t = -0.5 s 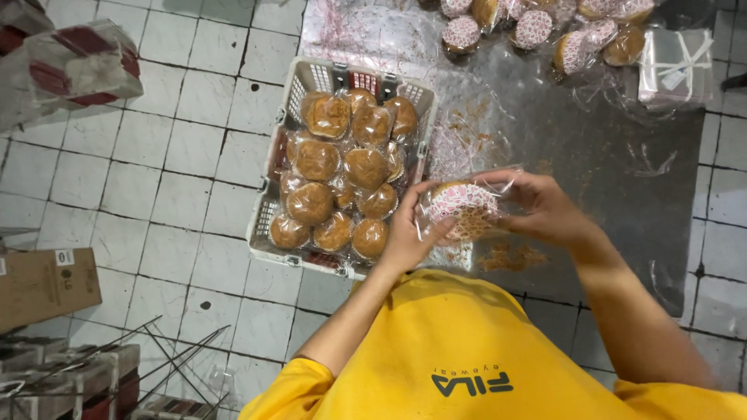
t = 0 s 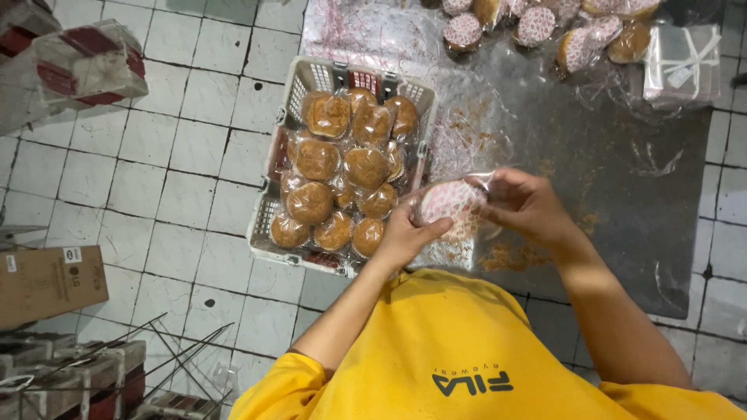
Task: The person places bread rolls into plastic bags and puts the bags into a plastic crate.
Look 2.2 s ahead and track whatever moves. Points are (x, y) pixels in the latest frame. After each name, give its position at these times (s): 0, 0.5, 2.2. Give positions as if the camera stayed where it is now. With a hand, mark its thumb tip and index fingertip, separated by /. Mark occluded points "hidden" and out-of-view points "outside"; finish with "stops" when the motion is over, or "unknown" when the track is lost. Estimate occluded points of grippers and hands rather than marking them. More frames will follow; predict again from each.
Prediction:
bread roll in pink patterned paper cup and clear plastic bag: (453, 207) (435, 184) (459, 207)
left hand: (448, 225)/(435, 189) (407, 178)/(422, 167) (454, 197)/(449, 180)
right hand: (475, 214)/(471, 180) (474, 190)/(472, 159) (568, 180)/(563, 171)

